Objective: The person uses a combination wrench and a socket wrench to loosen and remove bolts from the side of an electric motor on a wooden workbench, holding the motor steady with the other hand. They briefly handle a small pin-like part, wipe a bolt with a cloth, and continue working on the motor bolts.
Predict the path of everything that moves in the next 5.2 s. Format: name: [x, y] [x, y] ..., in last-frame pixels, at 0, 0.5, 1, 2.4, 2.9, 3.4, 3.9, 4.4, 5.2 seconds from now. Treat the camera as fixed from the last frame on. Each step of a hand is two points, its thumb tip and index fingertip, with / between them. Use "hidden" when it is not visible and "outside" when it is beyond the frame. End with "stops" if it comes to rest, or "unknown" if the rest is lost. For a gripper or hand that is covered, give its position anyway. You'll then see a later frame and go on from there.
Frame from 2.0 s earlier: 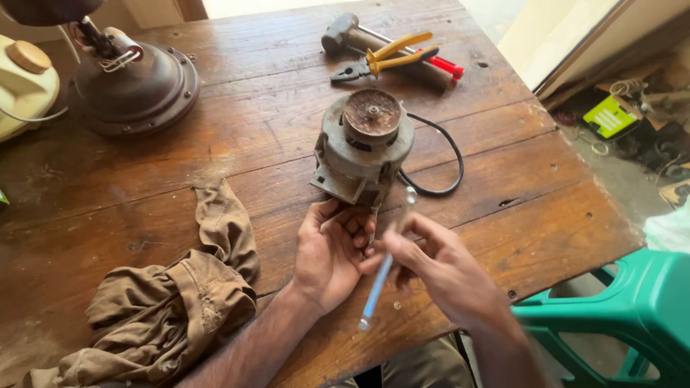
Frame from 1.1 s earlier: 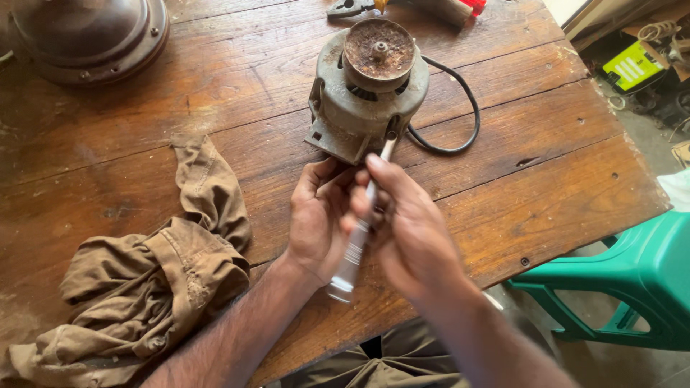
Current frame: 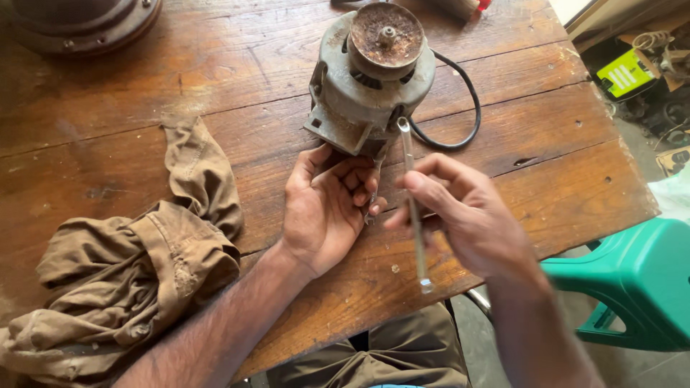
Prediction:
long silver ring wrench: [415, 205] [353, 196] [457, 200] [462, 131] [453, 157] [448, 205] [396, 203] [423, 198] [347, 196]
left hand: [320, 146]/[362, 165] [317, 149]/[364, 169] [319, 142]/[360, 166] [318, 143]/[359, 166] [321, 146]/[361, 160] [319, 145]/[360, 160] [316, 140]/[360, 158] [323, 144]/[359, 164] [336, 152]/[346, 177]
right hand: [418, 179]/[402, 189] [377, 160]/[367, 169] [457, 173]/[442, 188] [441, 121]/[433, 127] [426, 153]/[429, 159] [418, 214]/[421, 209] [373, 210]/[373, 218] [412, 201]/[394, 198] [366, 162]/[344, 175]

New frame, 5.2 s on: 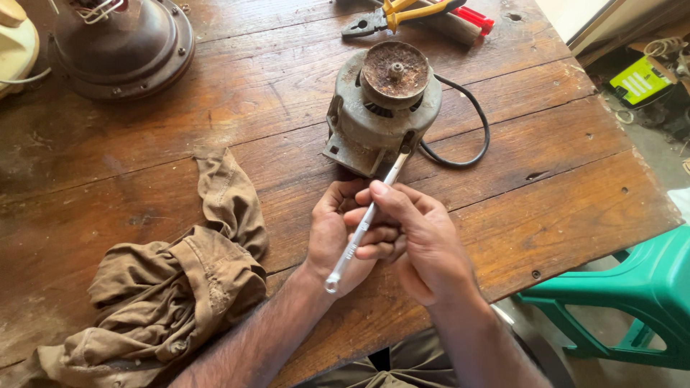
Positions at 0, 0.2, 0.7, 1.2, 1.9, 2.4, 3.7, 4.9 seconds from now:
long silver ring wrench: [369, 218] [400, 229] [439, 227] [377, 221] [474, 145] [431, 230] [508, 120] [475, 153]
left hand: [355, 176]/[366, 200] [351, 179]/[378, 202] [354, 178]/[376, 187] [353, 174]/[366, 199] [354, 178]/[372, 184] [355, 178]/[377, 186] [356, 179]/[376, 185] [354, 178]/[374, 192]
right hand: [385, 186]/[364, 198] [400, 193]/[383, 199] [436, 210]/[421, 223] [390, 182]/[373, 196] [473, 149]/[470, 155] [430, 205]/[425, 213] [488, 123]/[478, 123] [465, 162]/[460, 161]

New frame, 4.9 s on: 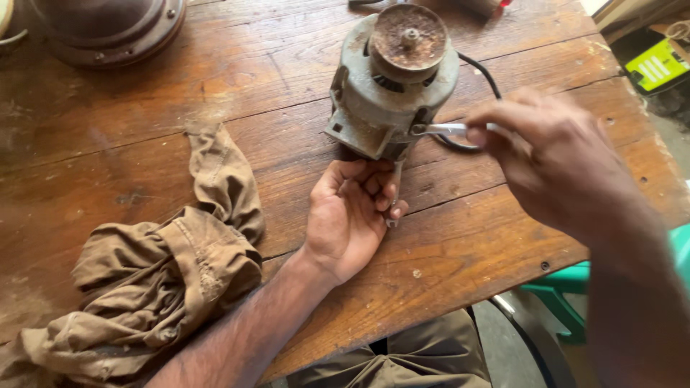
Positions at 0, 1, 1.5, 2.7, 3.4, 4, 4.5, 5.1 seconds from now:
long silver ring wrench: [491, 131] [452, 169] [442, 163] [400, 210] [369, 190] [467, 177] [418, 214] [362, 188]
right hand: [479, 141]/[474, 140] [412, 136]/[427, 129] [408, 137]/[427, 124] [412, 152]/[404, 167] [400, 144]/[389, 155] [440, 157]/[431, 170] [432, 180]/[420, 187] [408, 146]/[395, 157]

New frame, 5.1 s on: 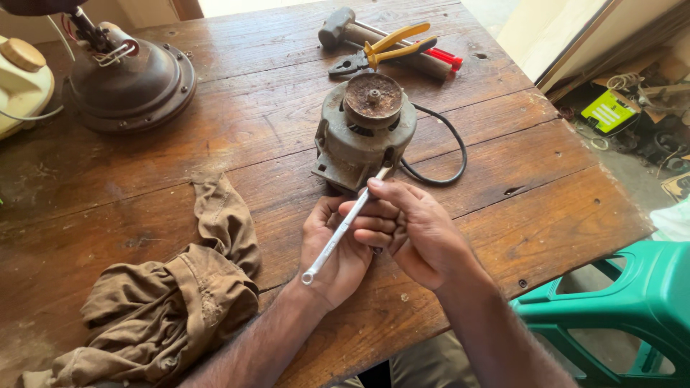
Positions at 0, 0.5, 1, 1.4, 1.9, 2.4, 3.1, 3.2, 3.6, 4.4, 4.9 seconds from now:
long silver ring wrench: [347, 221] [449, 181] [438, 178] [422, 188] [426, 180] [430, 179] [430, 181] [431, 181] [431, 183] stops
small silver combination wrench: [378, 224] [378, 224] [378, 223] [379, 228] [386, 215] [386, 212] stops
left hand: [343, 191]/[351, 204] [342, 196]/[367, 200] [342, 196]/[364, 201] [343, 196]/[363, 195] [348, 197]/[375, 198] [345, 194]/[374, 191] stops
right hand: [383, 181]/[374, 192] [419, 187]/[415, 187] [404, 178]/[407, 170] [387, 170]/[395, 162] stops

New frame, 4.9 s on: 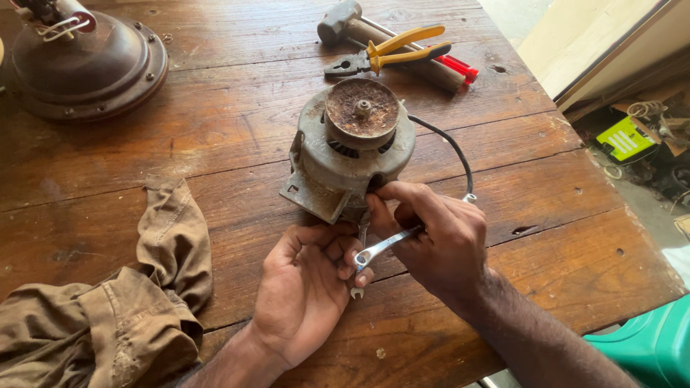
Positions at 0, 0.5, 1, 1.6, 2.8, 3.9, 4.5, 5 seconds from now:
long silver ring wrench: [416, 228] [414, 231] [414, 231] [414, 234] [437, 230] [409, 244] [411, 236] [411, 236]
small silver combination wrench: [360, 250] [358, 251] [359, 251] [357, 256] [361, 262] [356, 264] stops
right hand: [374, 201]/[383, 191] [374, 202]/[380, 187] [373, 202]/[380, 188] [380, 203]/[378, 190] [405, 192]/[407, 182] [378, 213]/[365, 183] [375, 204]/[381, 188] [368, 209]/[368, 188]

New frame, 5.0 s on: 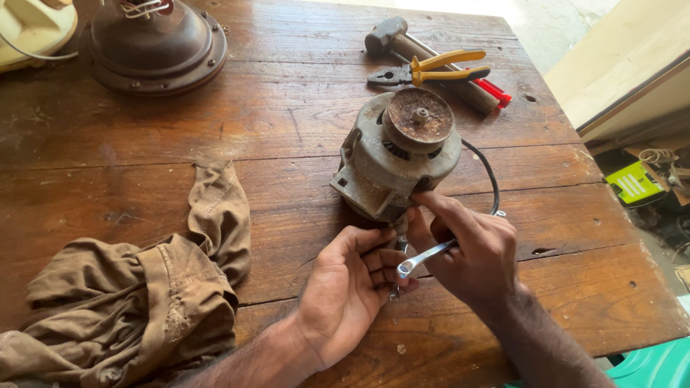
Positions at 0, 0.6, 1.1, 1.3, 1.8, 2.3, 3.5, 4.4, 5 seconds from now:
long silver ring wrench: [453, 242] [463, 233] [459, 234] [462, 234] [491, 230] [493, 220] [453, 221] [443, 245] [553, 183]
small silver combination wrench: [399, 264] [388, 277] [381, 264] [378, 259] [370, 244] stops
grey electric motor with rusty pulley: [399, 157] [399, 157] [399, 157] [399, 157] [401, 163] [405, 153] [416, 110] [416, 121] [398, 158]
long thin bolt: hidden hidden hidden hidden hidden [403, 225] [421, 222] [463, 197] [502, 175]
left hand: [370, 226]/[397, 240] [399, 283]/[402, 275] [395, 265]/[375, 253] [395, 241]/[394, 221] [367, 220]/[353, 198] [370, 191]/[365, 175] [439, 98]/[422, 85] [432, 120]/[410, 114] [352, 193]/[344, 198]
right hand: [413, 213]/[417, 193] [419, 212]/[417, 196] [417, 212]/[415, 196] [424, 204]/[426, 192] [473, 171]/[477, 167] [472, 165]/[476, 162] [423, 208]/[423, 208] [417, 248]/[408, 233] [524, 156]/[513, 145]

